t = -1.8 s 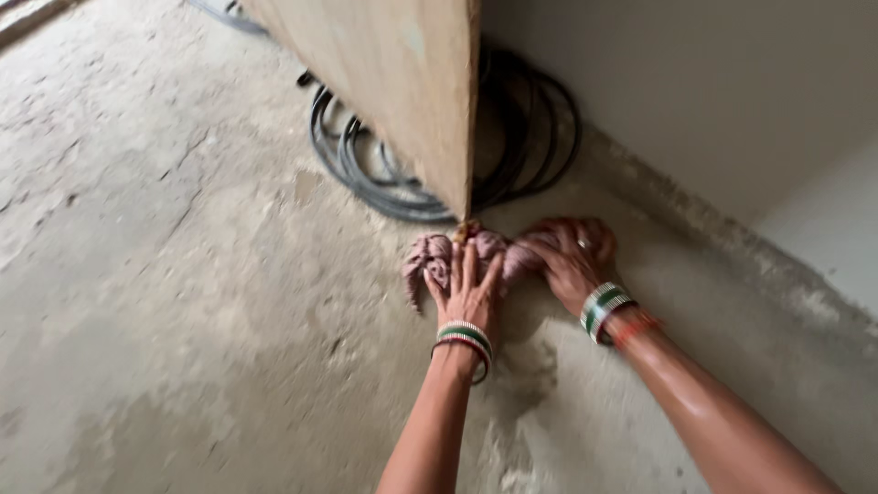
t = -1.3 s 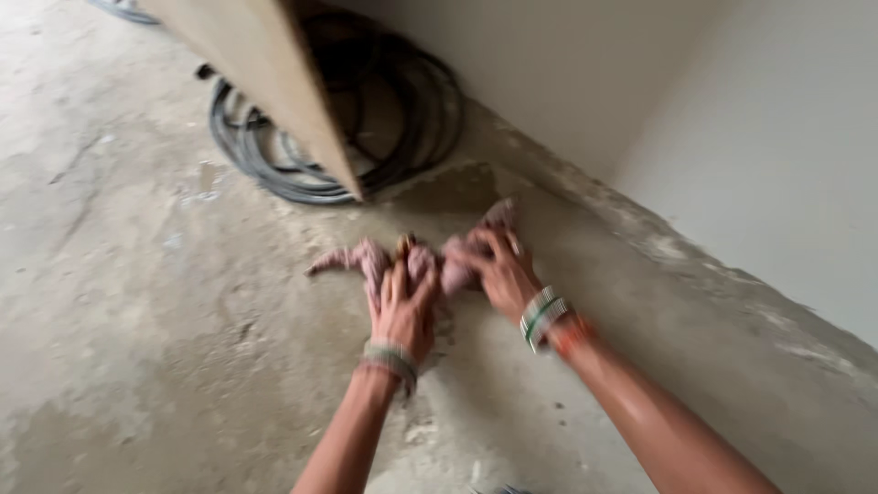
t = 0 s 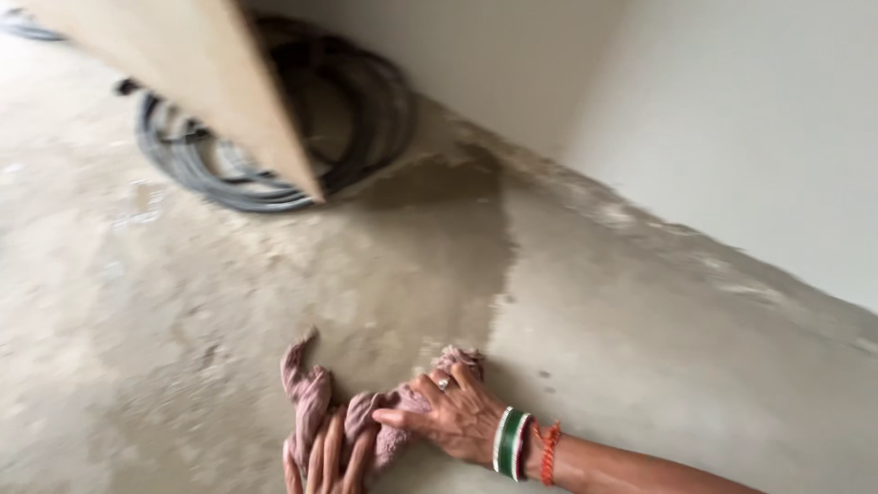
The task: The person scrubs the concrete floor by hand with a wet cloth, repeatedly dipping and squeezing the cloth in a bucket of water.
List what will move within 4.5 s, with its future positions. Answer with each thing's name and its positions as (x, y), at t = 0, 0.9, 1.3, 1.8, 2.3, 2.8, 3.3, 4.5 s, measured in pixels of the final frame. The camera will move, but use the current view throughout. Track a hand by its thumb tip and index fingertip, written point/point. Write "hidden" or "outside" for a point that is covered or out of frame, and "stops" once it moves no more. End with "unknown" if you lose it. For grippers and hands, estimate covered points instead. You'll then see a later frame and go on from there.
pink wet cloth: (368, 414) (335, 483) (264, 336) outside outside outside outside outside
left hand: (363, 442)/(367, 404) (299, 446)/(287, 408) (280, 376)/(253, 339) outside outside outside outside outside
right hand: (419, 413)/(382, 399) (373, 457)/(356, 450) (277, 317)/(262, 305) outside outside/(147, 481) outside outside outside

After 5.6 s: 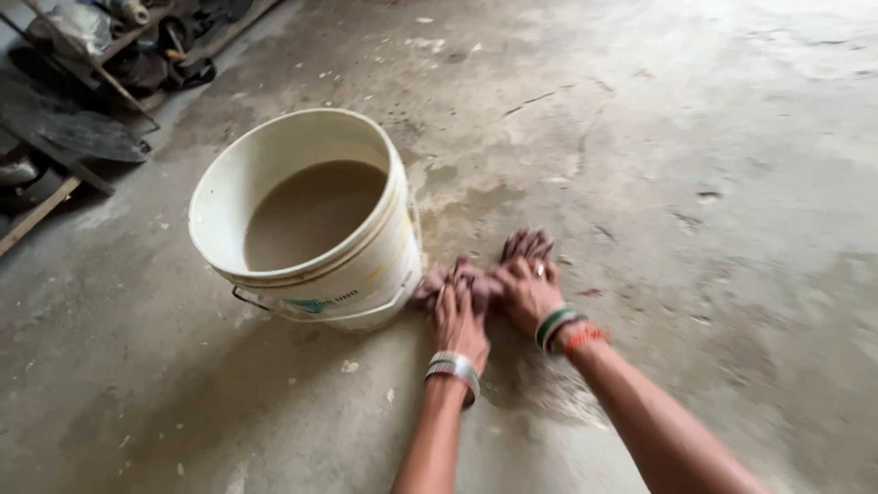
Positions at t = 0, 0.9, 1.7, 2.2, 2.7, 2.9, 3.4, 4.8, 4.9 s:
pink wet cloth: (484, 280) (614, 345) (656, 388) (474, 272) (575, 399) (781, 460) (617, 390) (414, 327) (408, 317)
left hand: (480, 315)/(462, 279) (598, 383)/(604, 338) (621, 422)/(633, 380) (445, 296)/(455, 269) (561, 432)/(573, 395) outside/(775, 471) (579, 402)/(594, 374) (389, 318)/(390, 294) (391, 307)/(389, 282)
right hand: (504, 299)/(490, 275) (637, 361)/(632, 334) (669, 411)/(674, 370) (488, 283)/(479, 265) (610, 454)/(595, 399) outside/(806, 452) (627, 422)/(642, 384) (442, 323)/(446, 284) (418, 313)/(430, 278)

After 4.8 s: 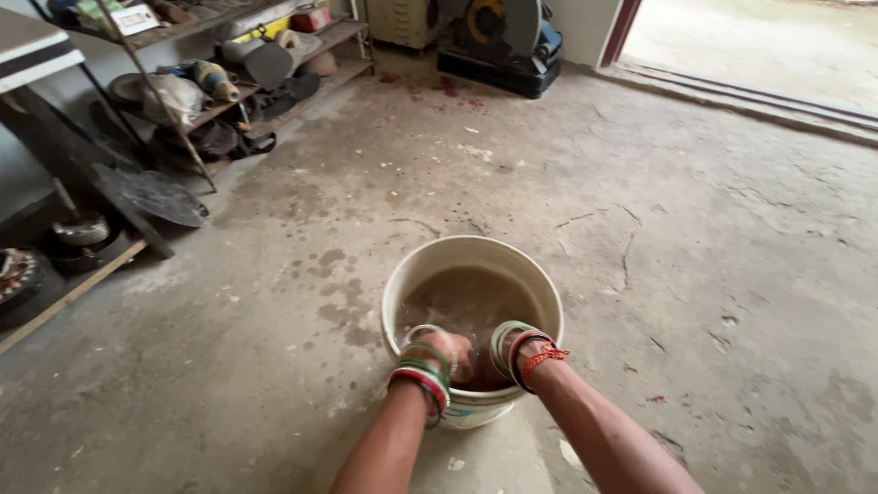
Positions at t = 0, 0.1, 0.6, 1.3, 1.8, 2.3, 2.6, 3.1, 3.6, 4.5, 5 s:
pink wet cloth: (477, 368) (474, 358) (462, 342) (487, 271) (488, 244) (493, 278) (482, 292) (479, 299) (485, 283) outside hidden
left hand: (459, 359)/(456, 338) (465, 348)/(459, 327) (457, 319)/(447, 302) (438, 244)/(458, 255) (424, 227)/(473, 223) (481, 259)/(472, 246) (477, 268)/(461, 266) (468, 274)/(441, 278) (473, 280)/(457, 242) outside unknown
right hand: (500, 363)/(499, 329) (482, 355)/(488, 323) (468, 365)/(456, 332) (516, 251)/(516, 230) (529, 225)/(527, 195) (509, 290)/(517, 256) (495, 292)/(496, 270) (495, 312)/(481, 286) (504, 292)/(504, 268) unknown

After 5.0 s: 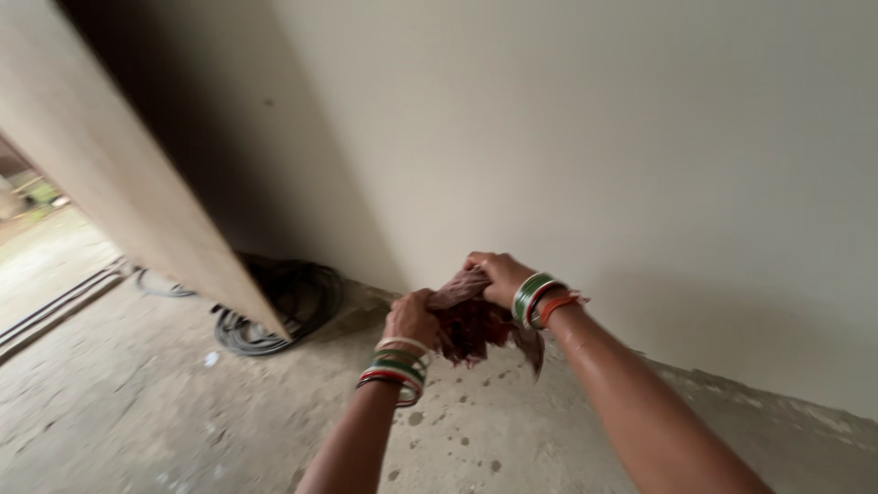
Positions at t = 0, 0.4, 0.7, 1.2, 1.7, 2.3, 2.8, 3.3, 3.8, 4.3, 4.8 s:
pink wet cloth: (469, 316) (474, 379) (467, 396) (461, 390) (446, 329) (412, 314) (418, 337) (485, 348) (529, 400) (530, 342) (608, 447)
left hand: (428, 312)/(435, 295) (429, 418)/(451, 395) (441, 398)/(444, 379) (454, 418)/(452, 390) (431, 344)/(425, 323) (405, 337)/(395, 321) (418, 375)/(410, 356) (489, 380)/(482, 354) (531, 450)/(523, 426) (540, 364)/(527, 339) outside/(605, 461)
right hand: (489, 288)/(469, 273) (494, 386)/(484, 370) (486, 400)/(490, 367) (466, 437)/(466, 402) (441, 351)/(447, 334) (409, 332)/(413, 317) (427, 364)/(423, 349) (491, 365)/(499, 344) (549, 446)/(553, 417) (546, 370)/(554, 346) outside/(631, 461)

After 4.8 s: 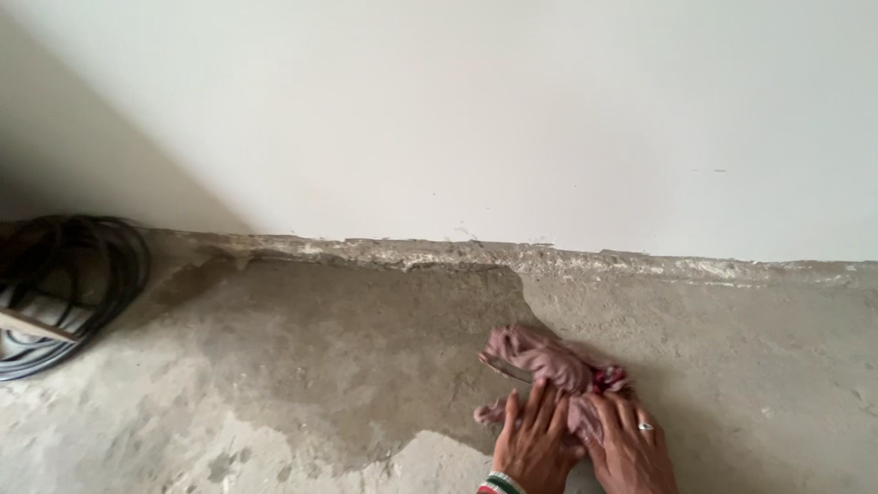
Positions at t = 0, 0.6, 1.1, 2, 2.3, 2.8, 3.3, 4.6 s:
pink wet cloth: (557, 376) (547, 305) (421, 340) (404, 330) (407, 360) (416, 375) (397, 442) (275, 404)
left hand: (577, 446)/(558, 393) (548, 349)/(535, 317) (440, 392)/(412, 356) (417, 398)/(386, 354) (432, 433)/(391, 382) (437, 443)/(395, 390) (415, 480)/(376, 446) (303, 433)/(249, 407)
right hand: (576, 430)/(582, 384) (565, 341)/(566, 310) (444, 370)/(432, 338) (418, 356)/(413, 323) (438, 394)/(419, 355) (450, 412)/(436, 376) outside/(395, 467) (303, 403)/(279, 387)

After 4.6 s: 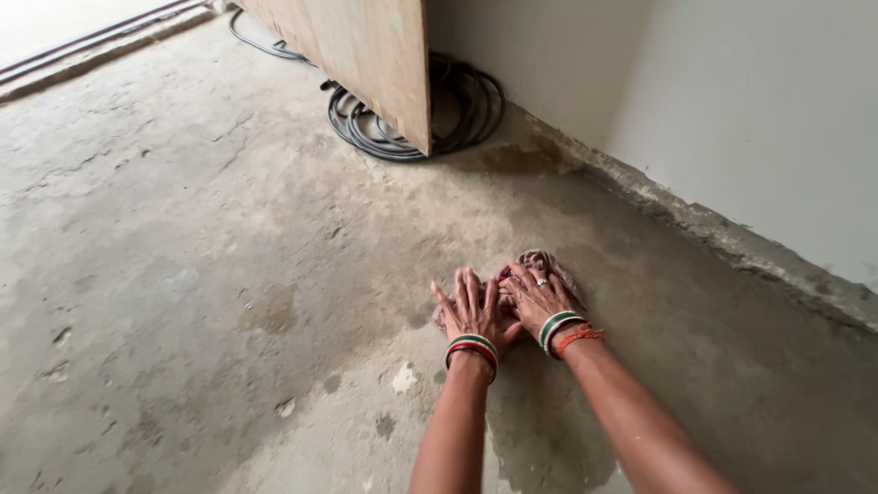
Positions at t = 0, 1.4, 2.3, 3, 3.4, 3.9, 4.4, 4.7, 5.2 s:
pink wet cloth: (502, 288) (371, 467) outside (248, 411) outside outside (392, 415) (362, 448) outside
left hand: (521, 327)/(491, 276) outside/(352, 469) outside (245, 465)/(221, 412) outside outside (390, 456)/(394, 411) (339, 492)/(337, 451) outside
right hand: (515, 303)/(505, 277) (415, 493)/(375, 457) outside (259, 422)/(242, 400) outside outside (426, 434)/(398, 406) (381, 462)/(363, 417) outside

